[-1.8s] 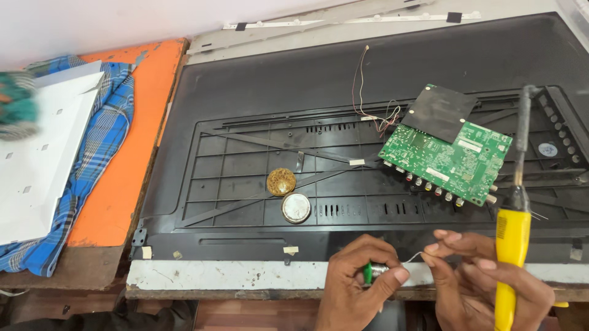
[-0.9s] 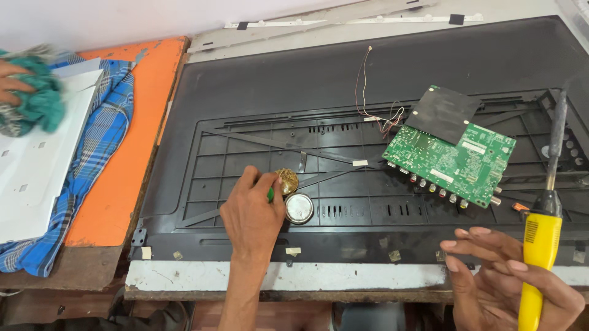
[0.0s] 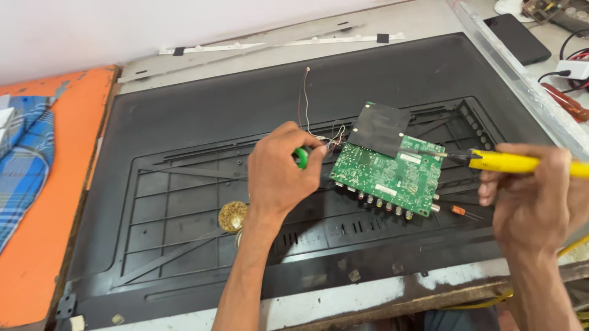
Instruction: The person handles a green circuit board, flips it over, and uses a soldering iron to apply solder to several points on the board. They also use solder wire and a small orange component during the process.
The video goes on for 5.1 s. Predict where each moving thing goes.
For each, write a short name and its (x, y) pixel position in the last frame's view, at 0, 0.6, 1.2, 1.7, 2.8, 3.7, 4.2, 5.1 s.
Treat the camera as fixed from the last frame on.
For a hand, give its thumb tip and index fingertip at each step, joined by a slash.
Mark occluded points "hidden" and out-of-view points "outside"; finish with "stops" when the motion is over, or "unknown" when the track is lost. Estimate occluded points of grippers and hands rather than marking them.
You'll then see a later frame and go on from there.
yellow soldering iron: (492, 161) (464, 134) (452, 133) (450, 133) (448, 132) (449, 133) (451, 138) (453, 145)
green solder wire spool: (301, 157) (319, 166) (322, 165) (322, 166) (324, 166) stops
left hand: (322, 149)/(315, 148) (336, 157)/(331, 156) (339, 155)/(335, 154) (338, 156)/(335, 155) (339, 155)/(336, 154) (340, 155)/(337, 154) (342, 156)/(339, 156) (344, 157)/(341, 157)
right hand: (556, 160)/(505, 167) (504, 104)/(470, 129) (489, 100)/(459, 127) (487, 100)/(457, 126) (485, 97)/(456, 126) (488, 101)/(459, 129) (494, 109)/(463, 136) (499, 120)/(466, 143)

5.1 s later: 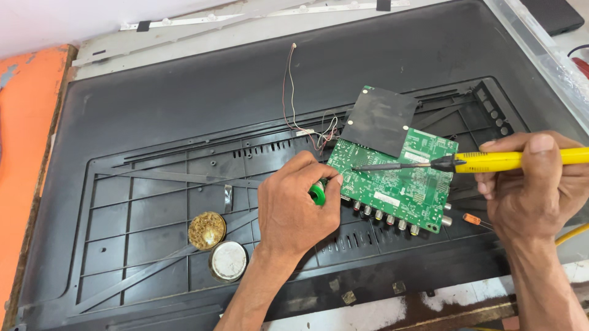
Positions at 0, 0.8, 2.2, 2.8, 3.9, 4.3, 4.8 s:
right hand: (541, 138)/(490, 160) (540, 148)/(489, 164) (535, 123)/(489, 147) (529, 116)/(483, 143) (529, 118)/(481, 144) (528, 119)/(480, 143) (528, 118)/(479, 148)

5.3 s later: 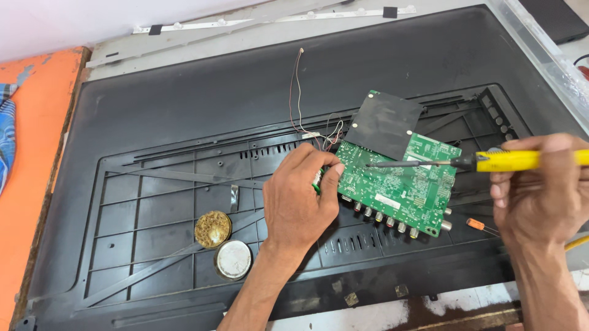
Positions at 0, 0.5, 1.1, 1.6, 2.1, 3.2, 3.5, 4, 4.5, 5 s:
yellow soldering iron: (493, 162) (491, 176) (471, 198) (465, 198) (462, 203) (472, 204) (470, 198) (465, 197) (466, 190) (467, 184)
right hand: (557, 146)/(515, 166) (555, 174)/(524, 178) (505, 219)/(504, 186) (500, 200)/(497, 186) (497, 205)/(495, 199) (510, 210)/(507, 203) (510, 205)/(502, 197) (506, 194)/(503, 188) (510, 186)/(496, 182) (521, 177)/(506, 181)

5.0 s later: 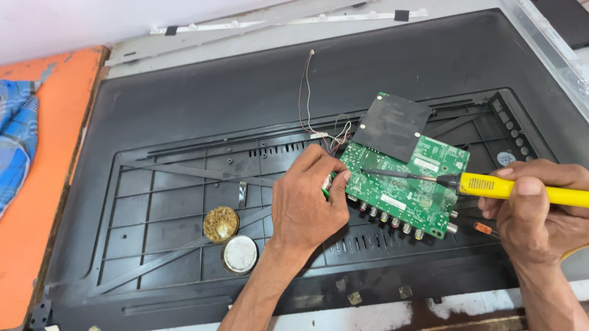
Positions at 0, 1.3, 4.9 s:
green circuit board: (402, 173) (403, 173) (384, 160)
right hand: (533, 179)/(518, 182) (549, 179)/(529, 182) outside

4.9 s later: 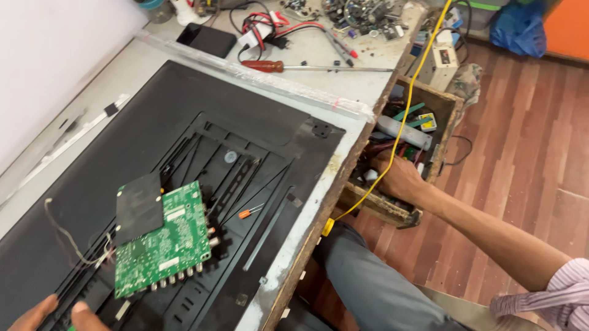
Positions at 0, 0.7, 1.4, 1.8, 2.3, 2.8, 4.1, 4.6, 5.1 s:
green solder wire spool: hidden (78, 329) outside stops
green circuit board: (161, 234) (161, 234) (161, 234) (161, 234) (157, 236) (158, 236) (153, 241) (153, 240) (141, 245)
small metal wire cutters: hidden hidden (291, 232) (96, 278) (106, 275) (102, 275) (103, 276) (104, 274) (104, 269)
right hand: (377, 171)/(377, 160) (401, 171)/(395, 164) (319, 221)/(308, 216) (152, 310)/(104, 251) (120, 279)/(104, 252) (112, 286)/(121, 254) (109, 285)/(123, 255) (106, 287)/(131, 251) (110, 282)/(122, 244)

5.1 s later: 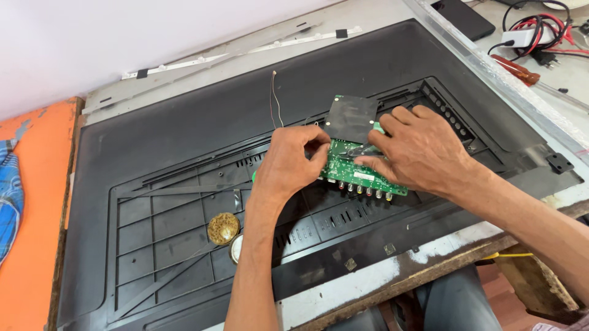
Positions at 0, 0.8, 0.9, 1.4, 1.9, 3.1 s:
green circuit board: (356, 154) (354, 155) (354, 155) (354, 154) (359, 153) (421, 150)
small metal wire cutters: (359, 152) (355, 156) (355, 157) (354, 156) (369, 148) outside
left hand: (327, 148)/(327, 143) (329, 160)/(334, 154) (328, 160)/(334, 155) (328, 159)/(334, 156) (330, 153)/(336, 146) outside
right hand: (361, 164)/(383, 141) (353, 168)/(375, 148) (353, 168)/(374, 147) (353, 165)/(377, 150) (372, 156)/(404, 145) outside

